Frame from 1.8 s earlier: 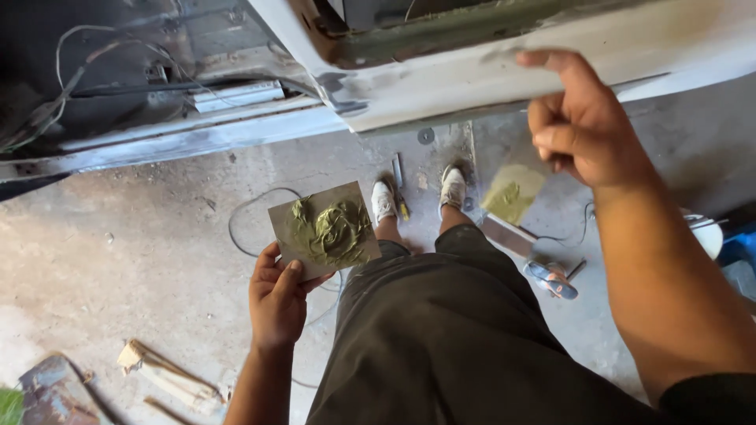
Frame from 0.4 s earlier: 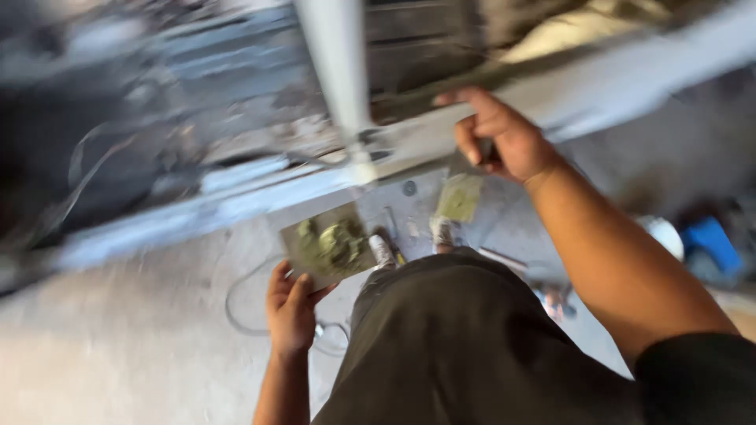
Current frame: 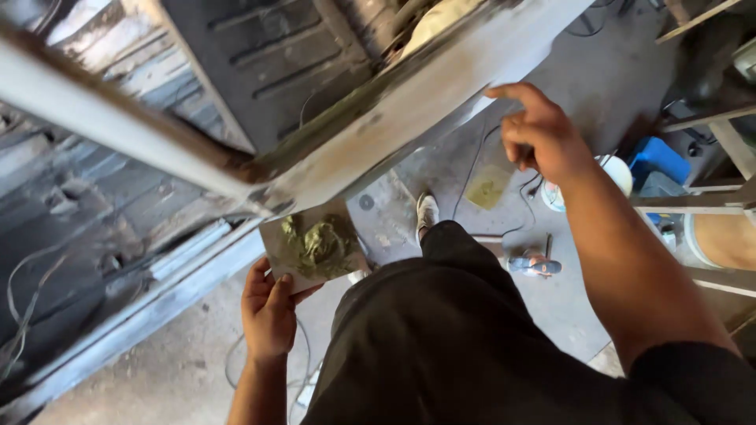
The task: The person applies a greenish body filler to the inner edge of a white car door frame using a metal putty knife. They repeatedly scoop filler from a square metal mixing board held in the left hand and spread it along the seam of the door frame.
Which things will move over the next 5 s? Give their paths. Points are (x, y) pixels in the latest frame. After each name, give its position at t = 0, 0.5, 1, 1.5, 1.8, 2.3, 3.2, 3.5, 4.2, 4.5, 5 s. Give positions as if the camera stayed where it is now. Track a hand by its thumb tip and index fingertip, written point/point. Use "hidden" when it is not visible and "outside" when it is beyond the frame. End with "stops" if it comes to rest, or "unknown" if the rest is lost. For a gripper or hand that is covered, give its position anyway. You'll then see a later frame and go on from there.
square metal mixing board with green filler: (312, 244) (462, 53) outside (489, 21) (455, 51) outside (508, 11) outside (488, 0) (488, 14) (496, 21)
metal putty knife: (491, 178) (529, 129) (565, 81) outside (637, 14) (575, 77) (644, 13) (611, 32) (584, 77) (640, 32) (643, 19)
left hand: (285, 276)/(280, 252) (436, 86)/(427, 63) (476, 33)/(462, 11) (471, 56)/(459, 33) (444, 80)/(426, 62) (486, 33)/(475, 7) (486, 42)/(478, 20) (482, 43)/(470, 16) (473, 39)/(459, 14) (466, 49)/(458, 25) (473, 54)/(463, 32)
right hand: (506, 134)/(483, 96) (532, 118)/(517, 40) (546, 53)/(510, 14) outside outside (550, 63)/(513, 9) outside (592, 11)/outside (564, 56)/(525, 18) outside outside

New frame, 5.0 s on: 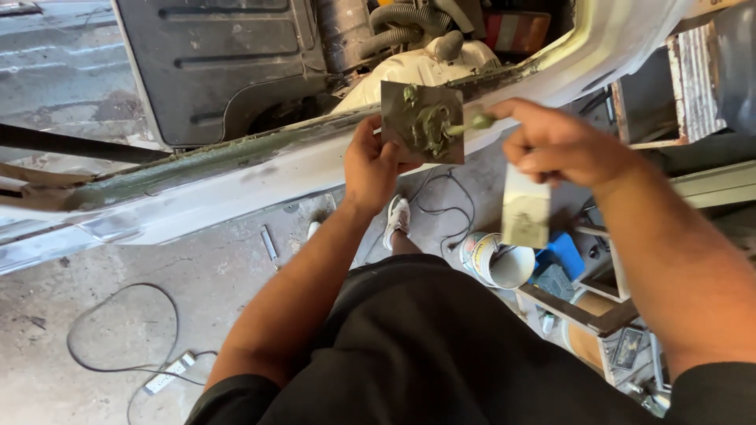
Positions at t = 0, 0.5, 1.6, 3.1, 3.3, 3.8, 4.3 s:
square metal mixing board with green filler: (423, 123) (416, 113) (388, 157) (294, 223) stops
metal putty knife: (527, 203) (477, 219) (604, 187) (479, 150) (458, 149) (406, 172) (460, 159)
left hand: (390, 146)/(391, 118) (390, 139)/(382, 110) (354, 180)/(354, 156) (262, 253)/(258, 227) (260, 253)/(255, 228) (260, 251)/(257, 225) (256, 255)/(251, 228)
right hand: (526, 164)/(487, 121) (465, 197)/(445, 131) (618, 132)/(559, 82) (489, 119)/(504, 76) (474, 119)/(505, 77) (420, 142)/(454, 87) (473, 131)/(497, 78)

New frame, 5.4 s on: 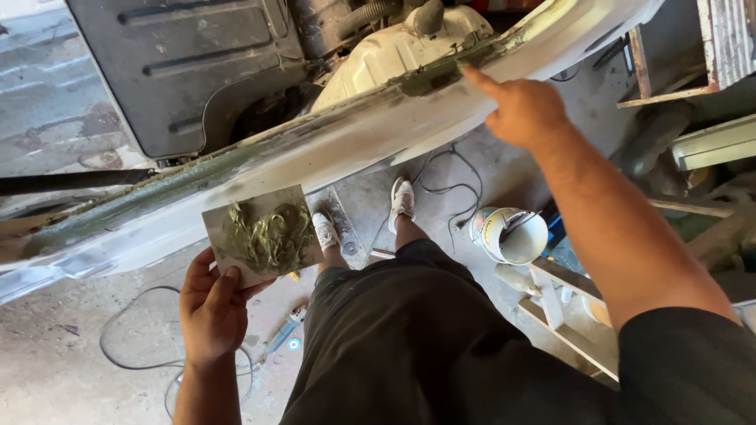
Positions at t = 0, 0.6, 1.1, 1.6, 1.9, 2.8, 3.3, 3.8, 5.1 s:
square metal mixing board with green filler: (262, 236) (263, 235) (269, 233) (260, 237) (257, 239) (250, 248) (252, 243) (251, 240) (333, 149)
metal putty knife: hidden (433, 145) (377, 194) (428, 140) (410, 155) (369, 159) hidden hidden (479, 167)
left hand: (231, 273)/(225, 245) (232, 272)/(226, 244) (237, 268)/(232, 240) (228, 275)/(220, 248) (226, 277)/(218, 250) (219, 287)/(212, 258) (219, 284)/(211, 254) (219, 283)/(209, 253) (298, 194)/(287, 160)
right hand: (490, 116)/(465, 65) (442, 113)/(479, 51) (376, 165)/(389, 90) (434, 113)/(443, 71) (416, 128)/(454, 62) (375, 132)/(424, 70) (370, 182)/(351, 118) (503, 95)/(423, 66) (474, 147)/(465, 77)

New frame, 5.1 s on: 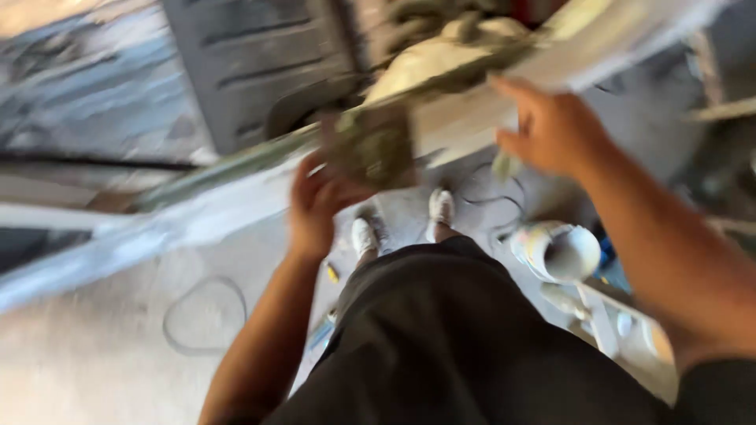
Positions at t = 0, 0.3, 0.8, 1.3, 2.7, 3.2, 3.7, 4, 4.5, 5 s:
square metal mixing board with green filler: (369, 146) (388, 127) (400, 110) (433, 124) (349, 194) (342, 199) (340, 199) (339, 203) (336, 203) (332, 204)
metal putty knife: (504, 163) (435, 236) (483, 226) (617, 189) hidden (470, 141) (503, 133) (485, 151) (482, 155) (478, 159)
left hand: (336, 186)/(328, 156) (362, 157)/(351, 131) (372, 140)/(366, 116) (403, 149)/(403, 125) (323, 218)/(319, 195) (314, 225)/(312, 202) (311, 225)/(311, 204) (312, 227)/(311, 205) (307, 229)/(306, 208) (305, 232)/(302, 210)
right hand: (499, 144)/(490, 79) (423, 219)/(404, 149) (474, 186)/(433, 129) (635, 137)/(562, 65) (507, 122)/(525, 61) (483, 121)/(521, 60) (516, 112)/(536, 53) (488, 126)/(518, 56) (529, 115)/(536, 51) (477, 141)/(502, 63)

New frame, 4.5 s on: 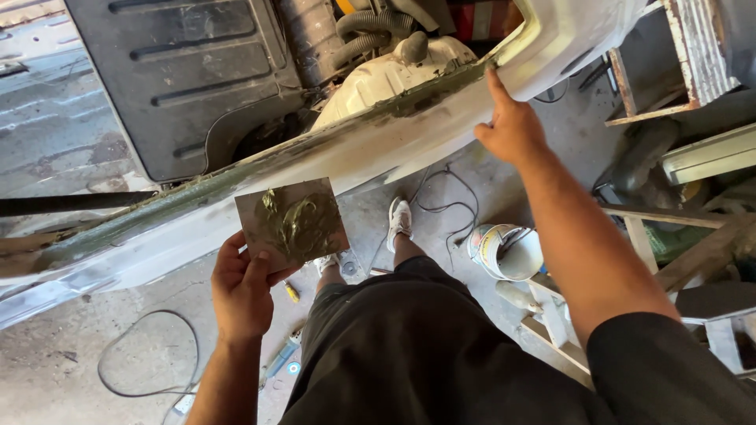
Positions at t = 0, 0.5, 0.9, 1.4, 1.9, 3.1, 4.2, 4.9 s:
square metal mixing board with green filler: (292, 224) (288, 226) (290, 226) (280, 230) (269, 235) (269, 239) (260, 235) (263, 234)
metal putty knife: (439, 168) (436, 172) (401, 205) (436, 145) (375, 178) (481, 134) (421, 160) (420, 152)
left hand: (262, 255)/(259, 232) (259, 258)/(254, 233) (260, 257)/(255, 233) (250, 262)/(245, 237) (239, 269)/(235, 245) (240, 272)/(234, 250) (231, 270)/(226, 244) (234, 268)/(229, 243)
right hand: (482, 129)/(486, 67) (433, 154)/(455, 78) (399, 186)/(400, 107) (446, 129)/(469, 82) (382, 154)/(416, 88) (473, 110)/(463, 68) (435, 136)/(464, 73) (434, 126)/(468, 75)

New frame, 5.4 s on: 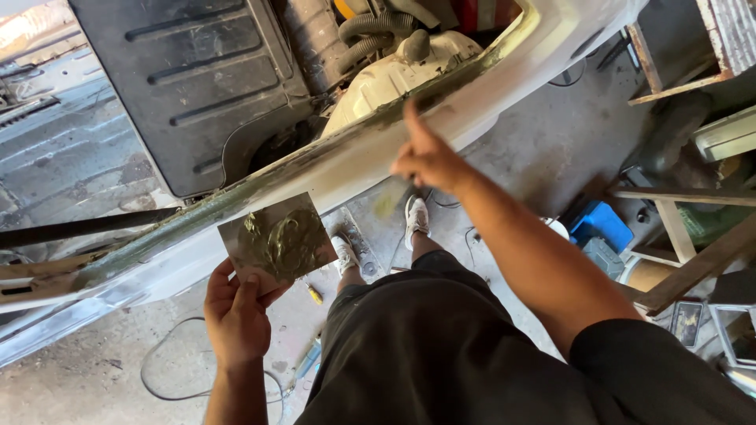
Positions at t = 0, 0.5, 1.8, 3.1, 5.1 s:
square metal mixing board with green filler: (278, 244) (277, 248) (270, 253) (264, 260) (262, 263)
metal putty knife: (391, 197) (435, 150) (399, 159) (454, 171) (536, 121)
left hand: (250, 278)/(245, 256) (250, 283)/(244, 260) (243, 289)/(237, 268) (238, 300)/(229, 276) (239, 308)/(227, 283)
right hand: (391, 162)/(407, 101) (443, 120)/(479, 65) (406, 124)/(448, 74) (437, 148)/(465, 69) (518, 100)/(538, 93)

